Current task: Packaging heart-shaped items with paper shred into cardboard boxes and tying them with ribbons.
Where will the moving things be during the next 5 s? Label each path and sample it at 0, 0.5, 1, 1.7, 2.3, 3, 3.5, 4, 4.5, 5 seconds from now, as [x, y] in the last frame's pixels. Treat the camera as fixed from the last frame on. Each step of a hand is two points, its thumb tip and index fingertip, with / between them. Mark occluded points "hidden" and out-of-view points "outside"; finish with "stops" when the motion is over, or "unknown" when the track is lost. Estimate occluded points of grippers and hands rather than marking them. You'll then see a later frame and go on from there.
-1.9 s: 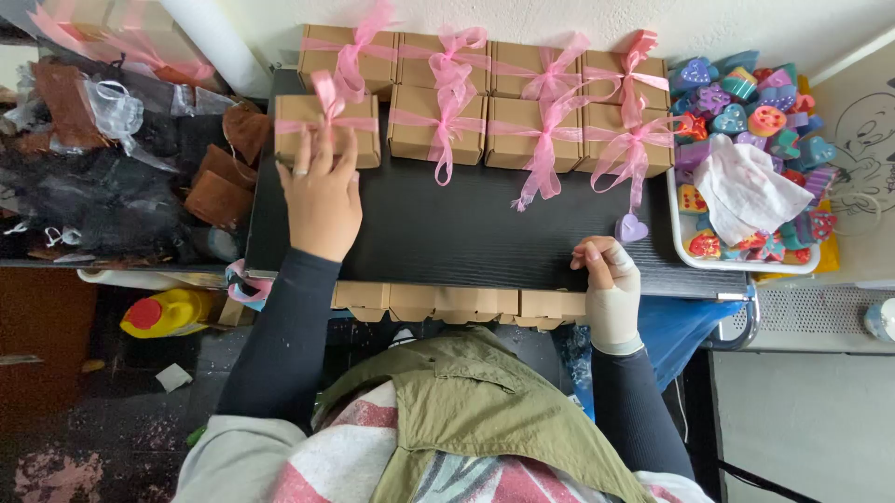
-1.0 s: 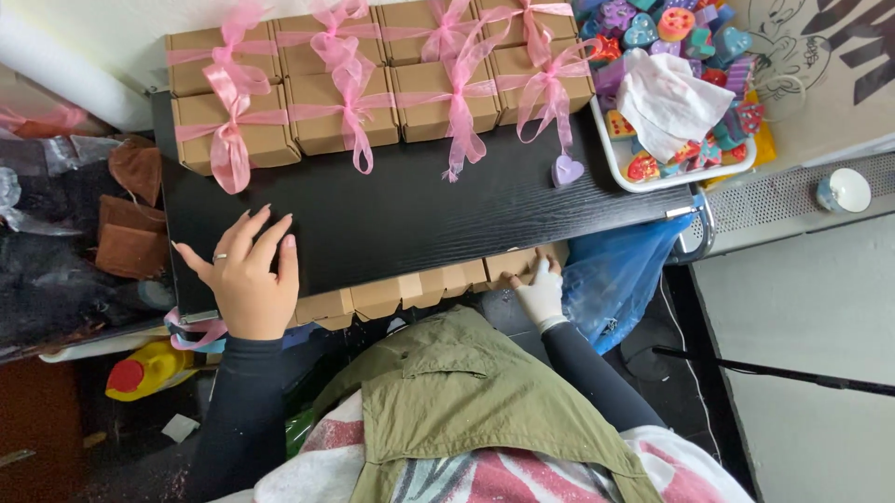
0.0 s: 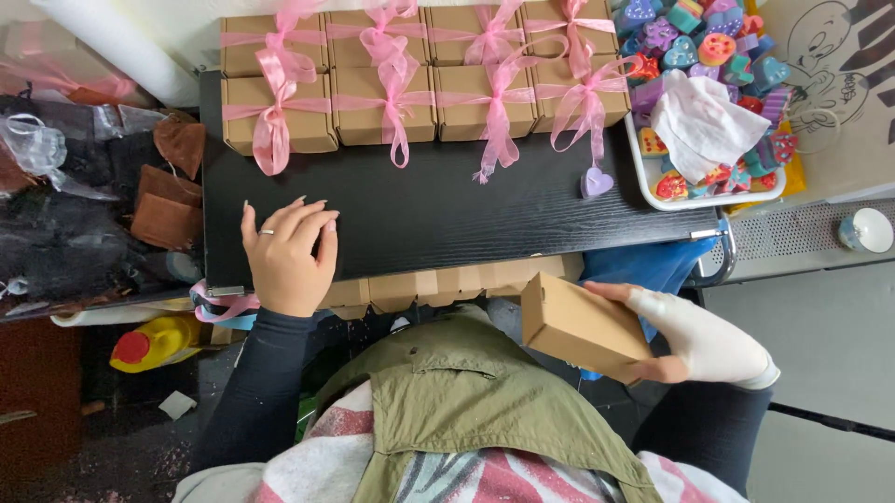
open cardboard box with hinged lid: [585, 328] [510, 256] [446, 180] stops
blue plastic bag of paper shred: [640, 277] [640, 277] [640, 277] [620, 303] [617, 308] [614, 301] [622, 302] [628, 301] stops
handful of blue, black and white paper shred: hidden hidden hidden hidden hidden hidden [557, 305] [559, 309] [626, 284] [584, 310]
left hand: [330, 223]/[331, 219] [469, 336]/[454, 248] [421, 236]/[407, 173] [534, 351]/[549, 343] [551, 339]/[558, 323] [550, 317]/[561, 289] [549, 324]/[556, 280] [543, 315]/[539, 302] [553, 320]/[541, 312] [551, 315]/[546, 307]
right hand: [627, 374]/[590, 289] [488, 313]/[478, 244] [595, 282]/[630, 264] [575, 280]/[565, 283] [553, 323]/[579, 288] [578, 326]/[582, 322] [567, 318]/[567, 297] [547, 330]/[552, 283] [609, 289]/[608, 293] [596, 323]/[572, 293]

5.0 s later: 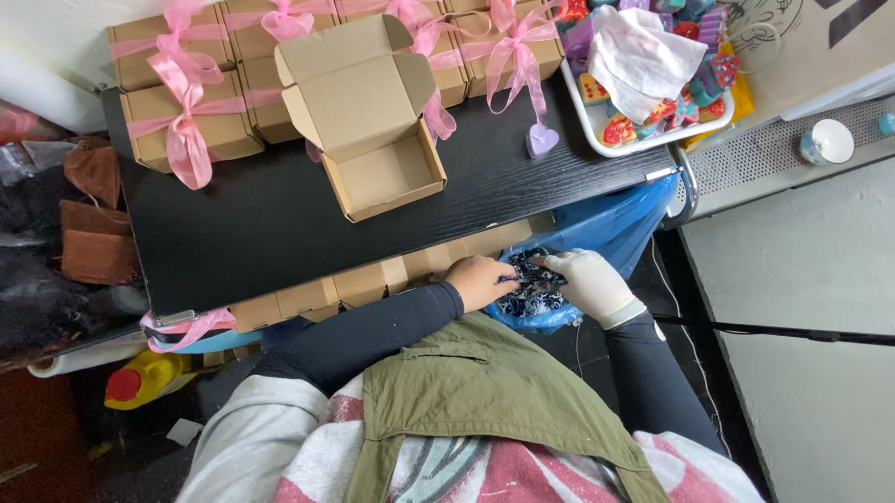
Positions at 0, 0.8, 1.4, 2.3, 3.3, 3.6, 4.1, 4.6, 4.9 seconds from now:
open cardboard box with hinged lid: [380, 162] [380, 162] [380, 162] [380, 162] [396, 206] [391, 204] [400, 223] [403, 222] [394, 222]
blue plastic bag of paper shred: [585, 251] [580, 251] [566, 258] [544, 253] stops
handful of blue, black and white paper shred: [548, 274] [543, 277] [573, 266] [407, 238] [389, 225] [381, 215] [386, 233] stops
left hand: [517, 284]/[513, 277] [512, 287]/[508, 282] [507, 304]/[517, 282] [377, 199]/[433, 175] [413, 249]/[403, 170] [392, 257]/[360, 239] [386, 289]/[377, 246] [402, 291]/[369, 259] [398, 289]/[384, 242]
right hand: [562, 284]/[533, 259] [530, 295]/[535, 259] [623, 269]/[578, 266] [392, 316]/[379, 269] [433, 269]/[430, 233] [421, 264]/[410, 231] [421, 305]/[422, 244] [431, 280]/[435, 233] [425, 292]/[409, 239]

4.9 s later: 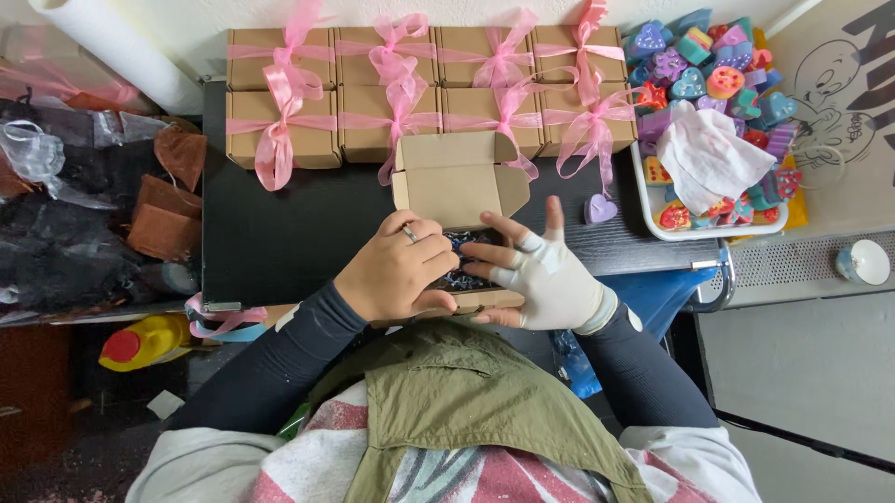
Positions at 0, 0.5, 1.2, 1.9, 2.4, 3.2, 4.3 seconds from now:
white wiping cloth: [709, 155] [709, 155] [709, 155] [802, 149] [758, 164] [529, 275] [484, 315]
purple square soap: hidden hidden hidden hidden hidden [496, 326] [442, 279]
left hand: [461, 314]/[453, 266] [451, 311]/[426, 278] [450, 296]/[440, 263] [455, 308]/[440, 244] [460, 310]/[446, 244] [475, 342]/[491, 265] [463, 307]/[438, 264]
right hand: [478, 321]/[472, 268] [483, 327]/[486, 266] [634, 211]/[642, 214] [788, 174]/[834, 157] [667, 176]/[727, 181] [505, 352]/[490, 298] [505, 333]/[495, 314]

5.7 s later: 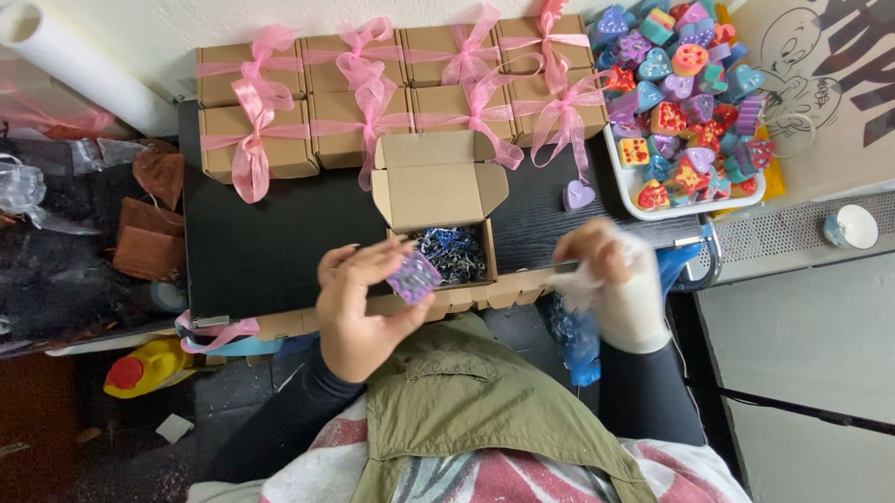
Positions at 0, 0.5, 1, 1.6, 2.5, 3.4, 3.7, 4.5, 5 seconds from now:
white wiping cloth: [594, 272] [718, 154] [745, 171] [544, 292] [496, 288] [479, 302] [479, 343] [586, 227] [506, 281]
purple square soap: [413, 277] [360, 252] [355, 242] stops
purple heart soap with white dots: hidden hidden hidden [478, 299] [466, 298] [485, 329] [477, 314] [318, 265] [325, 253]
plain lavender heart soap: [578, 194] [578, 194] [578, 194] [578, 194] [578, 194] [578, 194] [578, 194] [577, 195] [467, 257]
left hand: [436, 301]/[403, 270] [376, 271]/[345, 247] [383, 255]/[339, 224] [466, 318]/[485, 283] [472, 323]/[453, 245] [483, 336]/[494, 304] [476, 366]/[489, 287] [333, 274]/[311, 247] [341, 283]/[330, 239]
right hand: [617, 248]/[573, 250] [677, 151]/[730, 165] [712, 163]/[752, 147] [515, 329]/[524, 269] [485, 302]/[511, 289] [511, 323]/[455, 296] [500, 306]/[447, 289] [562, 213]/[585, 172] [464, 290]/[467, 231]

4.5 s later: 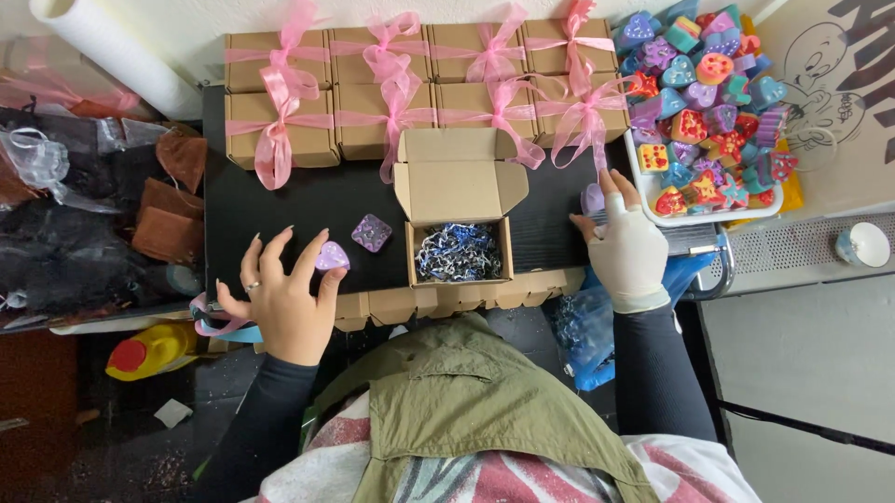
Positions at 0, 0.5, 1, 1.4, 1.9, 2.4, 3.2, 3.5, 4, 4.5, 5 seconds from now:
white wiping cloth: [601, 232] [520, 282] [637, 170] [677, 153] [667, 169] stops
plain lavender heart soap: [593, 200] [480, 257] [337, 278] [306, 265] [318, 253] [310, 254] stops
sheer silver organza pouch: hidden hidden hidden hidden hidden [125, 142] [117, 141] [113, 143] [161, 146] [68, 116] hidden
left hand: [347, 267]/[326, 239] [356, 276]/[347, 231] [359, 293]/[353, 252] [336, 279]/[304, 246] [347, 268]/[314, 239] [128, 180]/[119, 148] [129, 161]/[114, 158] [80, 155]/[84, 145] [169, 147]/[126, 126] [47, 132]/[39, 143] [135, 137]/[132, 141]
right hand: [577, 217]/[603, 177] [478, 289]/[485, 230] [621, 181]/[662, 170] [632, 171]/[677, 153] [552, 206]/[563, 211] [513, 219]/[522, 230] stops

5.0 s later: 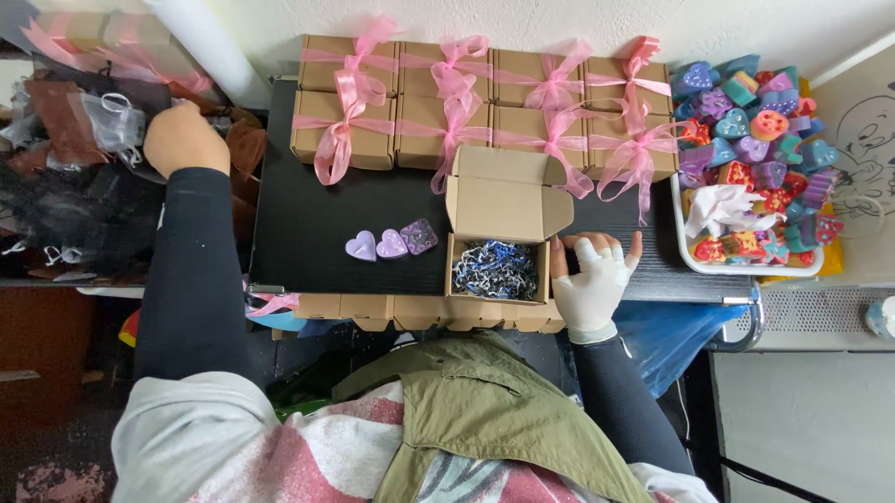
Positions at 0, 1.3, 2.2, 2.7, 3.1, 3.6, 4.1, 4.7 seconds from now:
purple heart soap with white dots: [392, 245] [392, 245] [392, 245] [392, 245] [392, 245] [392, 245] [389, 237] [481, 283]
sheer silver organza pouch: hidden [245, 121] [468, 331] [456, 344] [434, 344] [326, 287] [359, 284] [450, 296]
left hand: [206, 114]/[201, 117] [210, 130]/[202, 133] [472, 289]/[463, 289] [458, 274]/[480, 268] [453, 380]/[471, 344] [347, 271]/[353, 270] [383, 277]/[372, 277] [441, 305]/[438, 285]
right hand: [554, 241]/[563, 249] [564, 241]/[571, 251] [488, 326]/[517, 308] [502, 353]/[529, 343] [474, 308]/[484, 299] [427, 258]/[406, 194] [408, 250]/[376, 220] [472, 310]/[474, 259]

